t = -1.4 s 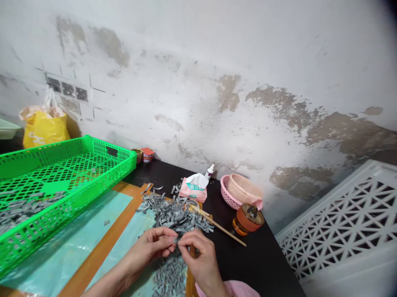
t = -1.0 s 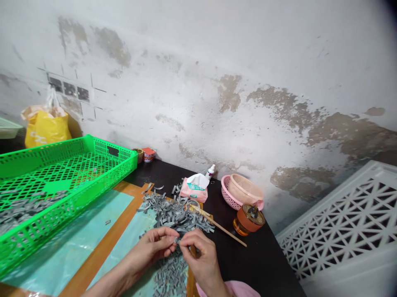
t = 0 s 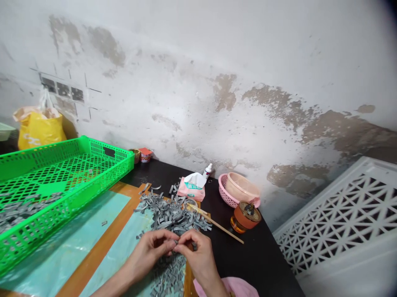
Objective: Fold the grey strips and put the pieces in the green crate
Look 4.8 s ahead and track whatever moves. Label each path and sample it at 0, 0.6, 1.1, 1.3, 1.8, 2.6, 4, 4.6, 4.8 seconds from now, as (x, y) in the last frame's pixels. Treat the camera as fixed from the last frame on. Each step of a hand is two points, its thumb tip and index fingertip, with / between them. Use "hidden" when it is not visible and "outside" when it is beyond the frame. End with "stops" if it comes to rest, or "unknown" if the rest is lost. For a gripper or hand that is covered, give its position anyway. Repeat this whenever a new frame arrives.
left hand: (179, 240)/(180, 243) (178, 245)/(174, 247) (181, 248)/(176, 251) (181, 248)/(177, 251) (180, 250)/(176, 252) (177, 241)/(177, 241) (180, 243)/(177, 247) (180, 244)/(181, 245) (180, 243)/(181, 246)
right hand: (175, 247)/(178, 246) (177, 254)/(177, 255) (177, 249)/(180, 251) (178, 252)/(180, 253) (174, 251)/(174, 251) (176, 248)/(177, 247) (174, 247)/(178, 244) (176, 245)/(182, 240) (177, 246)/(182, 239)

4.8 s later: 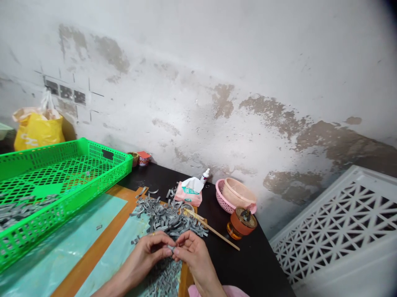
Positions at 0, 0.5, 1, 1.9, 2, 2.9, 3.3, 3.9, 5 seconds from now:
grey strip: (171, 248) (171, 250) (170, 251) (167, 253) (170, 252) (171, 247) (160, 240) hidden hidden
left hand: (176, 248)/(176, 251) (176, 248)/(176, 255) (177, 251)/(176, 258) (172, 255)/(168, 250) (173, 254)/(170, 251) (171, 243)/(167, 245) (159, 235)/(161, 239) (84, 212)/(90, 210) (167, 247)/(162, 251)

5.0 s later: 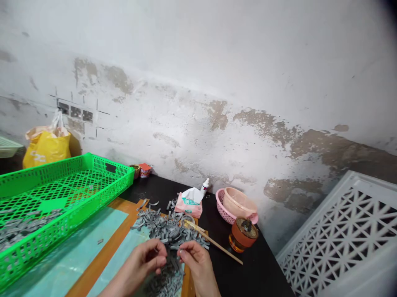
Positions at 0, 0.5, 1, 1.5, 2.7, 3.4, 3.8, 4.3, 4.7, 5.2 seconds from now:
grey strip: (179, 253) (174, 257) (173, 259) (173, 264) (173, 269) (174, 271) (174, 271) (170, 271) (173, 260) (172, 259)
left hand: (168, 260)/(163, 265) (174, 253)/(175, 256) (174, 254)/(174, 254) (174, 261)/(173, 261) (173, 264)/(170, 262) (177, 268)/(174, 269) (177, 268)/(174, 269) (175, 268)/(171, 267) (170, 256)/(168, 253) (173, 262)/(175, 255)
right hand: (179, 252)/(178, 252) (176, 256)/(174, 256) (173, 260)/(174, 259) (171, 269)/(177, 261) (175, 273)/(173, 273) (174, 272)/(177, 270) (171, 271)/(176, 270) (169, 270)/(171, 274) (179, 264)/(180, 265) (179, 267)/(180, 266)

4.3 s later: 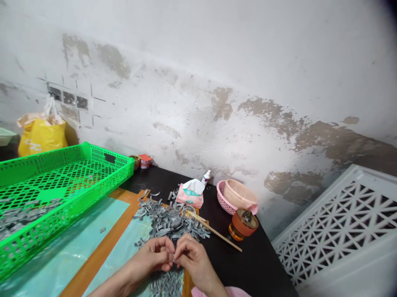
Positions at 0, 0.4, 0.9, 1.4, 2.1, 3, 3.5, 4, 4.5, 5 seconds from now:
grey strip: (173, 259) (176, 249) (174, 248) (172, 247) (177, 250) (175, 259) (175, 256) stops
left hand: (178, 256)/(174, 255) (172, 246)/(170, 242) (176, 251)/(178, 244) (176, 252)/(172, 236) (180, 254)/(175, 254) (177, 262)/(175, 260) (179, 258)/(178, 251) (179, 255)/(176, 255) (177, 256)/(173, 256) (178, 257)/(174, 257)
right hand: (172, 258)/(174, 261) (182, 253)/(182, 254) (182, 256)/(183, 254) (171, 255)/(175, 249) (176, 248)/(179, 250) (175, 256)/(177, 256) (174, 259)/(178, 255) (171, 259)/(177, 253) (173, 256)/(179, 247) (174, 259)/(180, 247)

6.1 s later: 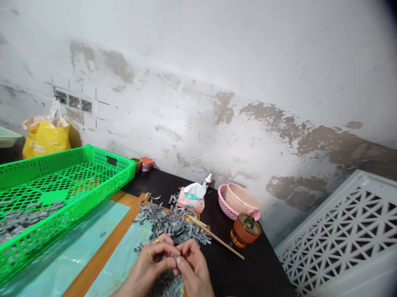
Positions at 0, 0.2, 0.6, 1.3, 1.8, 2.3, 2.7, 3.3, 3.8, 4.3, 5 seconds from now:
left hand: (180, 258)/(180, 261) (180, 260)/(179, 263) (179, 259)/(176, 258) (177, 265)/(171, 267) (177, 260)/(169, 263) (173, 250)/(170, 254) (174, 248)/(173, 251) (119, 223)/(120, 218) (138, 266)/(145, 267) (144, 285)/(153, 284) (152, 280)/(155, 280)
right hand: (180, 258)/(182, 258) (180, 259)/(182, 258) (179, 259)/(185, 256) (172, 267)/(175, 262) (177, 263)/(174, 261) (178, 254)/(173, 254) (178, 254)/(176, 256) (190, 252)/(181, 256) (187, 263)/(179, 267) (183, 258)/(186, 258) (182, 253)/(183, 252)

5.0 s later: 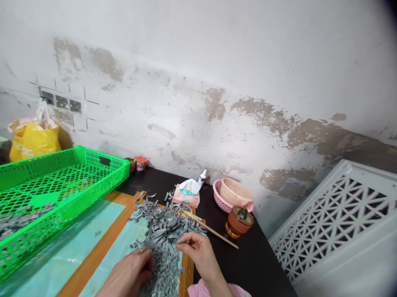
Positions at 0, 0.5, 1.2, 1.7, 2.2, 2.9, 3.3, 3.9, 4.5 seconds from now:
grey strip: (177, 246) (175, 247) (174, 250) (175, 258) (172, 264) (174, 259) (173, 259) (174, 260) (175, 262)
left hand: (148, 273)/(151, 273) (175, 246)/(174, 244) (176, 248)/(174, 246) (177, 256)/(175, 254) (177, 257)/(176, 258) (173, 256)/(171, 254) (176, 257)/(173, 256) (176, 257)/(173, 257) (178, 258)/(175, 259)
right hand: (176, 246)/(178, 244) (175, 252)/(177, 246) (175, 254)/(177, 251) (173, 264)/(179, 253) (170, 267)/(177, 251) (175, 260)/(175, 261) (173, 262)/(177, 258) (172, 262)/(178, 258) (173, 266)/(178, 262)

